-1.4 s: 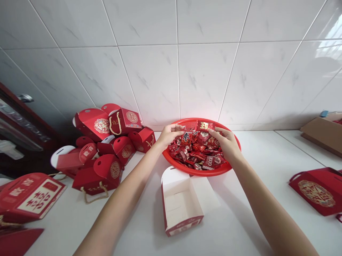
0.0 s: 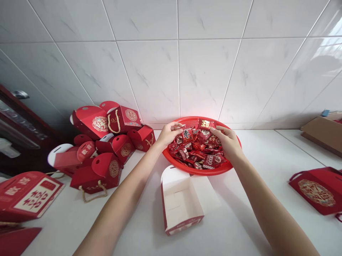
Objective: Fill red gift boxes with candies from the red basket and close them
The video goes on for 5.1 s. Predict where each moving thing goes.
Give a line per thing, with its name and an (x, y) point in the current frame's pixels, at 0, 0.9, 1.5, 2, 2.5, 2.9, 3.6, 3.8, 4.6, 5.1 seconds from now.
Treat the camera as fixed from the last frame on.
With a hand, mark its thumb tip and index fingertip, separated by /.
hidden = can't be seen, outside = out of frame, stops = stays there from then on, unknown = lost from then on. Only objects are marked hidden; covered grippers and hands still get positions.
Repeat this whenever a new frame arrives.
left hand: (184, 131)/(183, 127) (180, 137)/(183, 134) (182, 141)/(183, 139) (185, 139)/(184, 138) (194, 150)/(195, 150) (185, 152)/(199, 150) (197, 146)/(190, 151) (196, 155)/(195, 155) (193, 150)/(200, 152) (208, 155)/(202, 150)
right hand: (209, 127)/(207, 132) (211, 125)/(211, 131) (212, 125)/(210, 130) (212, 125)/(210, 130) (213, 124)/(212, 129) (214, 124)/(211, 129) (214, 124)/(212, 129) (213, 124)/(212, 130) (213, 124)/(212, 130) (215, 123)/(212, 128)

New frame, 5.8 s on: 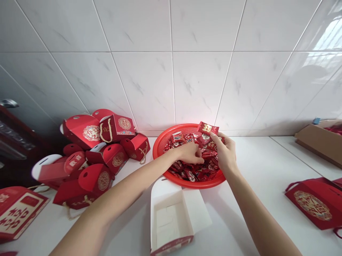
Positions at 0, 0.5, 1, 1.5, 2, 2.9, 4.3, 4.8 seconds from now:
handful of red wrapped candies: (206, 134) (207, 134) (205, 134) (204, 134) (209, 132) (240, 125) (207, 132) (207, 133)
left hand: (201, 161)/(197, 164) (194, 161)/(203, 163) (193, 159)/(201, 161) (192, 163)/(199, 162) (190, 168)/(194, 163) (187, 159)/(194, 157) (180, 144)/(187, 141) (189, 161)/(196, 159)
right hand: (210, 132)/(207, 135) (210, 131)/(207, 136) (208, 131)/(209, 140) (209, 131)/(209, 140) (214, 130)/(212, 135) (245, 122)/(244, 130) (211, 130)/(210, 135) (211, 130)/(210, 134)

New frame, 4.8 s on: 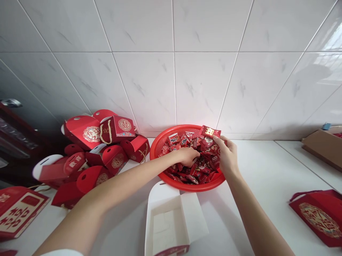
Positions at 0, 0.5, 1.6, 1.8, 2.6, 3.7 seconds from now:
handful of red wrapped candies: (208, 138) (206, 138) (189, 152) (189, 153) (191, 155) (185, 180)
orange-red wrapped candy: hidden (188, 150) (176, 149) (175, 148) (171, 146) (143, 183)
left hand: (189, 165)/(197, 163) (188, 149)/(190, 144) (181, 141)/(179, 142) (189, 145)/(186, 149) (186, 146)/(185, 144) (169, 170)/(161, 179)
right hand: (213, 135)/(211, 139) (209, 136)/(209, 141) (191, 148)/(198, 157) (190, 148)/(193, 155) (185, 152)/(186, 148) (182, 177)/(200, 190)

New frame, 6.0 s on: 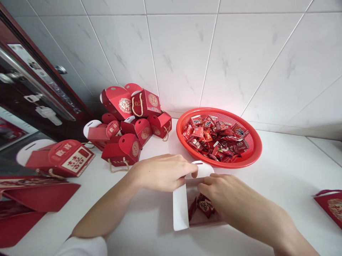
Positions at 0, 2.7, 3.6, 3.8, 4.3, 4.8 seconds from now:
red gift box with white interior: (202, 203) hidden (201, 203) (200, 205) (209, 207) (209, 207)
handful of red wrapped candies: (203, 206) (198, 209) (199, 215) (200, 215) (208, 209) (208, 209)
right hand: (219, 201)/(206, 209) (208, 206)/(192, 205) (202, 207)/(203, 220) (202, 203)/(204, 217) (216, 183)/(206, 191) (210, 174)/(216, 169)

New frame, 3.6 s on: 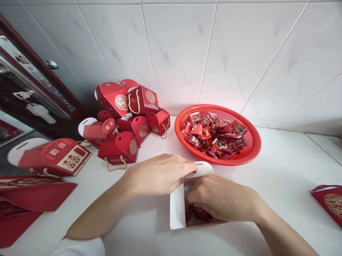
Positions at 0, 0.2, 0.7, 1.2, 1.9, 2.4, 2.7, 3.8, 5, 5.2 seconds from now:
red gift box with white interior: (199, 201) (199, 203) (208, 205) (208, 205) (208, 205) (208, 205) (208, 205) (207, 205) (206, 205) (206, 202)
handful of red wrapped candies: (198, 213) (199, 213) (213, 217) stops
orange-red wrapped candy: hidden hidden hidden (208, 156) (215, 153) (244, 172) (245, 201) (225, 216) hidden hidden
left hand: (181, 176)/(187, 183) (181, 177)/(187, 183) (199, 174)/(204, 159) (208, 147)/(213, 128) (215, 161)/(217, 131) (205, 197)/(203, 206) (201, 206)/(204, 217) (195, 205)/(202, 212) (195, 196)/(196, 208) (192, 200)/(201, 207)
right hand: (201, 204)/(202, 217) (200, 201)/(202, 214) (215, 181)/(205, 189) (208, 173)/(215, 167) (218, 163)/(227, 156) (249, 176)/(243, 168) (252, 206)/(249, 216) (234, 211)/(224, 224) (223, 188)/(226, 199) (225, 188)/(231, 202)

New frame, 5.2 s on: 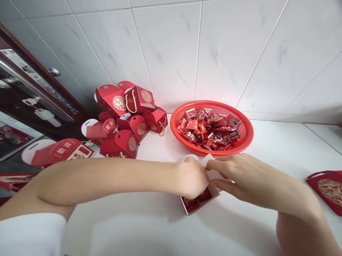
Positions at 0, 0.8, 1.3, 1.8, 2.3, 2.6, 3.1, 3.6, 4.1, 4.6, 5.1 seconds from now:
red gift box with white interior: (198, 189) (198, 183) (196, 182) (194, 179) (191, 180) (191, 180) (187, 180) stops
right hand: (215, 176)/(220, 187) (217, 179)/(219, 188) (217, 183)/(219, 191) (219, 179)/(216, 181) (223, 176)/(215, 173) (211, 177)/(203, 179) (203, 198)/(196, 194) (205, 201)/(199, 198) (204, 200)/(199, 200) (204, 199)/(195, 198) (206, 199)/(198, 194)

